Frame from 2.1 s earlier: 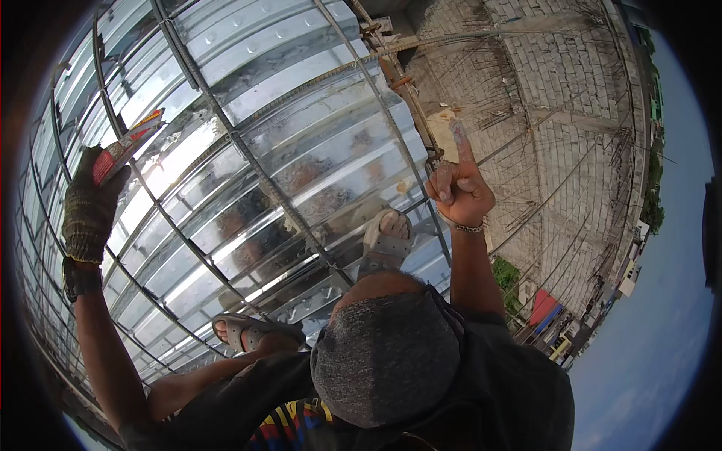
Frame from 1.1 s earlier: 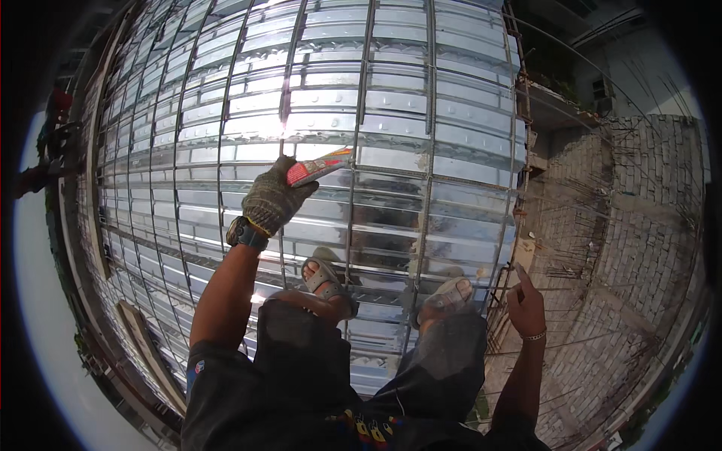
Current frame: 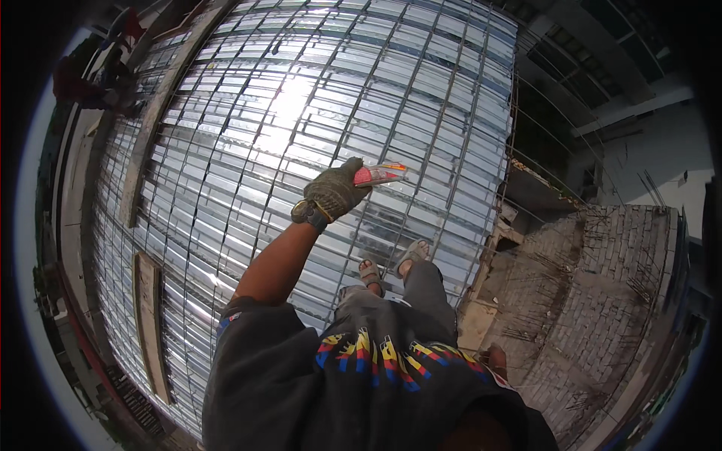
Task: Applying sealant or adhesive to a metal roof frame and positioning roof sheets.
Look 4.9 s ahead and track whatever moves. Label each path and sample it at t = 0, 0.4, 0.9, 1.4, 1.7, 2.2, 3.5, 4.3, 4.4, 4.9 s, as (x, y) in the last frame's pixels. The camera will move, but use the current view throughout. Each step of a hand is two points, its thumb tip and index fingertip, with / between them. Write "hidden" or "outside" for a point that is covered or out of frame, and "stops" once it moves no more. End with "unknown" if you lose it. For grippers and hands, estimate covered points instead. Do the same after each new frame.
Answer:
red and silver sealant pouch: (378, 175) (271, 296) (293, 119) (313, 104) (330, 70) (347, 66) outside (347, 50) (311, 55) (321, 53)
left hand: (366, 191)/(355, 169) (293, 239)/(289, 234) (295, 129)/(291, 139) (320, 102)/(311, 108) (338, 57)/(330, 64) (354, 66)/(348, 74) outside (351, 42)/(350, 48) (321, 47)/(319, 52) (324, 41)/(330, 50)
right hand: (492, 345)/(488, 349) (511, 309)/(506, 311) (514, 167)/(519, 163) (462, 244)/(460, 245) (501, 128)/(498, 128) (481, 47)/(481, 49) outside outside outside outside

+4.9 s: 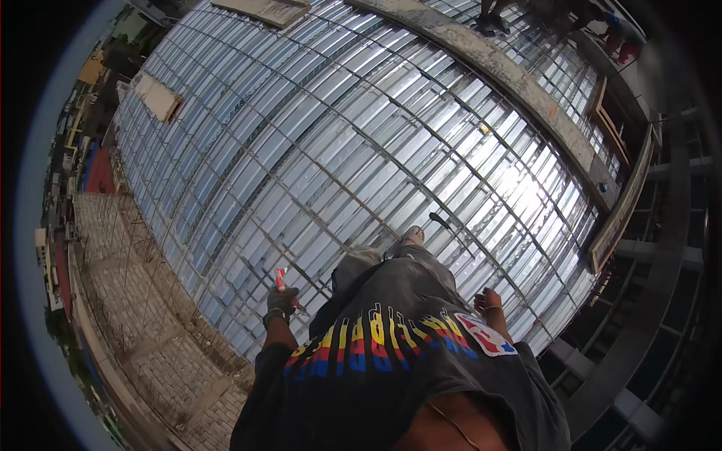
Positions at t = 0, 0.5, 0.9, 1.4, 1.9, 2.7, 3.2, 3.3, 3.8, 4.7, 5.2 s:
red and silver sealant pouch: (281, 280) (317, 283) (318, 194) (312, 132) (336, 158) (292, 59) (296, 39) (289, 23) (276, 1) outside outside
left hand: (297, 290)/(289, 289) (334, 286)/(327, 290) (332, 200)/(323, 202) (325, 137)/(314, 139) (345, 157)/(339, 168) (305, 56)/(298, 62) (307, 33)/(301, 43) (299, 18)/(291, 28) (281, 2)/(276, 4) outside outside
right hand: (485, 285)/(481, 288) (474, 170)/(471, 173) (505, 154)/(503, 155) (502, 164)/(499, 167) (467, 50)/(466, 53) (441, 27)/(440, 30) outside outside outside outside outside

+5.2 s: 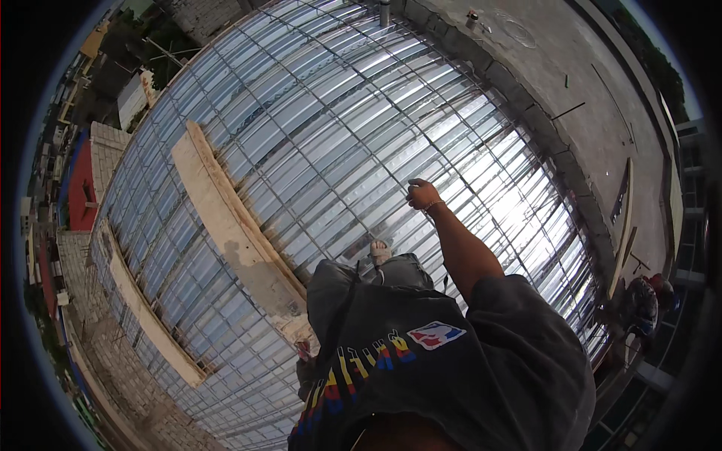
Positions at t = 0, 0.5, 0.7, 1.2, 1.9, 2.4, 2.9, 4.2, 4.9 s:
red and silver sealant pouch: (303, 351) (257, 284) (222, 241) (217, 235) (159, 153) (162, 135) (155, 111) (150, 82) (156, 83)
left hand: (303, 343)/(296, 340) (270, 287)/(265, 288) (231, 247)/(225, 247) (226, 236)/(222, 240) (164, 154)/(161, 158) (166, 132)/(164, 135) (160, 108)/(159, 113) (152, 81)/(151, 85) (156, 82)/(156, 86)
right hand: (407, 192)/(403, 187) (403, 186)/(402, 189) (403, 173)/(403, 176) (327, 108)/(328, 111) (292, 68)/(293, 71) (241, 28)/(243, 29) (228, 26)/(230, 28) (214, 13)/(216, 16) (214, 9)/(216, 11)

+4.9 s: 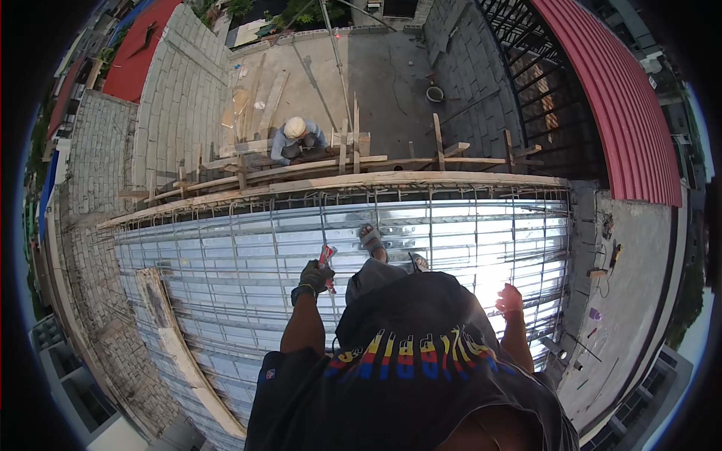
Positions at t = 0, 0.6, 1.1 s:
red and silver sealant pouch: (326, 258) (322, 238) (318, 247)
left hand: (331, 273)/(324, 266) (325, 256)/(318, 247) (323, 261)/(315, 257)

